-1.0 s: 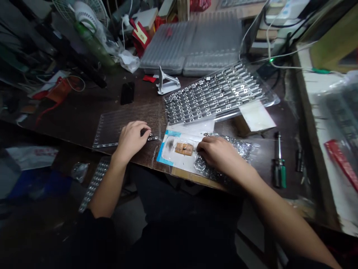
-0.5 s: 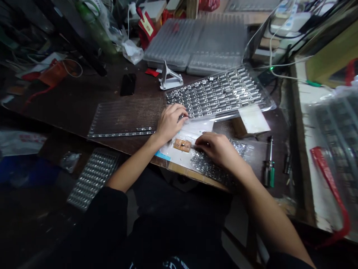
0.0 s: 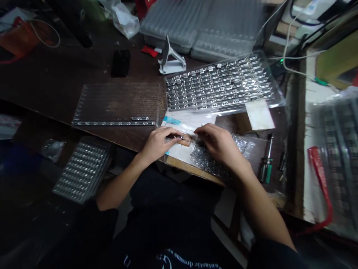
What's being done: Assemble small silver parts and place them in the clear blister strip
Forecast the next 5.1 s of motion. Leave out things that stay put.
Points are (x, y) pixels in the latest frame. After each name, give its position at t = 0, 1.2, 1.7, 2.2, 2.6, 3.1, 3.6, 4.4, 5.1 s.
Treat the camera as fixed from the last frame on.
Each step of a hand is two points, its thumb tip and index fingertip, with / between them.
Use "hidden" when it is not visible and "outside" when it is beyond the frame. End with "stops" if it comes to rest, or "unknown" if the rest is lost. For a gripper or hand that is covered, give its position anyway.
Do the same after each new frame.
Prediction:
small silver metal part: (181, 138) (174, 139) (167, 137) (183, 137) (186, 137) (183, 137) (171, 138) (148, 120) hidden
left hand: (182, 138)/(181, 135) (182, 140)/(184, 138) (174, 138)/(175, 135) (188, 139)/(187, 138) (189, 139)/(187, 138) (188, 139)/(186, 139) (174, 140)/(173, 132) (146, 115)/(147, 115) (196, 109)/(198, 108)
right hand: (201, 134)/(193, 134) (190, 138)/(184, 140) (183, 142)/(177, 144) (201, 138)/(199, 139) (201, 134)/(198, 134) (197, 134)/(194, 135) (185, 140)/(180, 141) (200, 142)/(198, 140) (206, 136)/(196, 135)

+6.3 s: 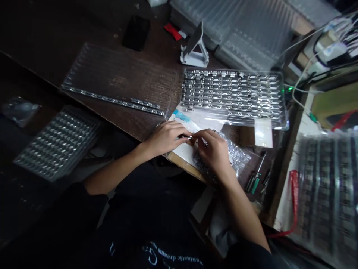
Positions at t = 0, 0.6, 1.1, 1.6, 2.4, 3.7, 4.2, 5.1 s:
small silver metal part: (188, 137) (181, 132) (196, 137) (196, 137) (158, 102) hidden hidden (158, 106)
small silver metal part: hidden hidden hidden hidden hidden (189, 108) (188, 118) (188, 136)
left hand: (189, 139)/(190, 137) (181, 133)/(182, 130) (196, 139)/(195, 137) (195, 138)/(196, 137) (159, 105)/(161, 103) (190, 111)/(190, 109) (189, 112)/(192, 113) (191, 138)/(190, 134)
right hand: (199, 139)/(192, 140) (191, 142)/(183, 141) (203, 144)/(200, 144) (213, 136)/(207, 134) (192, 139)/(186, 137) (205, 143)/(201, 142) (204, 144)/(201, 142) (211, 140)/(207, 140)

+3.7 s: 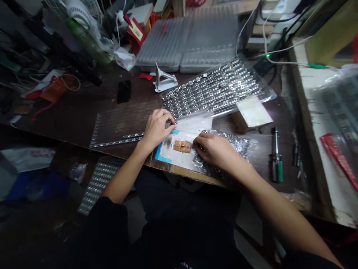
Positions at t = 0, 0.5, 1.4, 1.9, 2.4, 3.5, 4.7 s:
small silver metal part: (172, 123) (170, 132) (177, 146) (176, 147) (173, 148) (171, 145) (186, 144)
left hand: (174, 125)/(173, 124) (168, 127)/(173, 127) (182, 147)/(180, 144) (180, 146)/(179, 144) (175, 146)/(173, 144) (175, 146)/(173, 144) (189, 145)/(186, 145)
right hand: (198, 146)/(196, 146) (198, 147)/(196, 147) (199, 142)/(196, 143) (192, 143)/(184, 144) (181, 150)/(178, 151) (188, 145)/(183, 144) (198, 147)/(200, 149)

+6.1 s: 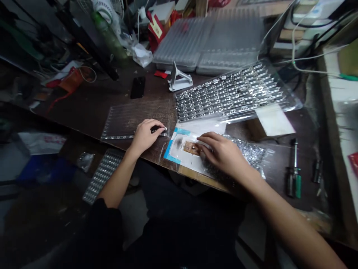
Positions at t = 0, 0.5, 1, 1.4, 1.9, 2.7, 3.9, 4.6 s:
small silver metal part: (163, 129) (154, 132) (157, 131) stops
small silver metal part: hidden hidden (223, 110) (199, 130) (190, 147) (183, 143) (190, 142) (160, 127)
left hand: (162, 127)/(163, 128) (157, 128)/(157, 129) (225, 113)/(226, 111) (199, 131)/(203, 129) (192, 148)/(191, 147) (184, 144)/(184, 142) (187, 143)/(187, 142) (160, 128)/(161, 127)
right hand: (200, 145)/(195, 141) (213, 152)/(212, 149) (219, 150)/(215, 151) (213, 144)/(203, 144) (206, 148)/(197, 147) (192, 153)/(189, 151) (202, 144)/(197, 144) (196, 150)/(189, 144)

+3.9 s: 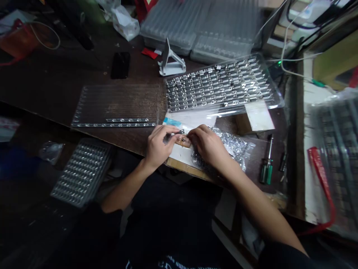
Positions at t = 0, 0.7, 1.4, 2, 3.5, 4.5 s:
small silver metal part: (180, 132) (148, 115) (145, 118) (142, 121) stops
small silver metal part: hidden hidden hidden (224, 103) (172, 136) (186, 138)
left hand: (178, 134)/(178, 132) (148, 116)/(148, 114) (189, 112)/(192, 112) (223, 104)/(226, 103) (173, 138)/(174, 134) (187, 139)/(186, 139)
right hand: (193, 136)/(187, 135) (186, 141)/(179, 135) (202, 142)/(199, 143) (203, 137)/(195, 136) (183, 144)/(176, 146) (200, 133)/(193, 134)

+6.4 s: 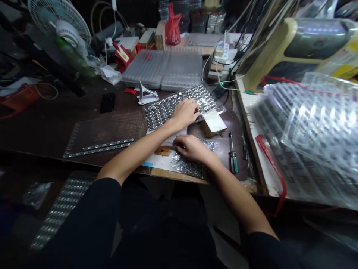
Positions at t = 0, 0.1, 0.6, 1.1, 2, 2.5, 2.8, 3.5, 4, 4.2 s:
small silver metal part: hidden (198, 111) (156, 149) (159, 148) (152, 145) (160, 149) (161, 149) (156, 146) (167, 147) (167, 147)
left hand: (200, 113)/(198, 112) (199, 113)/(197, 111) (157, 149)/(159, 148) (159, 149)/(161, 146) (150, 146)/(152, 143) (159, 149)/(161, 147) (160, 149)/(162, 148) (156, 148)/(157, 145) (167, 148)/(167, 147) (167, 149)/(167, 148)
right hand: (179, 146)/(174, 146) (178, 144)/(172, 144) (172, 142)/(168, 143) (168, 145)/(164, 146) (159, 152)/(156, 147) (166, 144)/(163, 144) (168, 147)/(163, 147) (165, 150)/(162, 148) (180, 147)/(179, 148) (178, 148)/(177, 148)

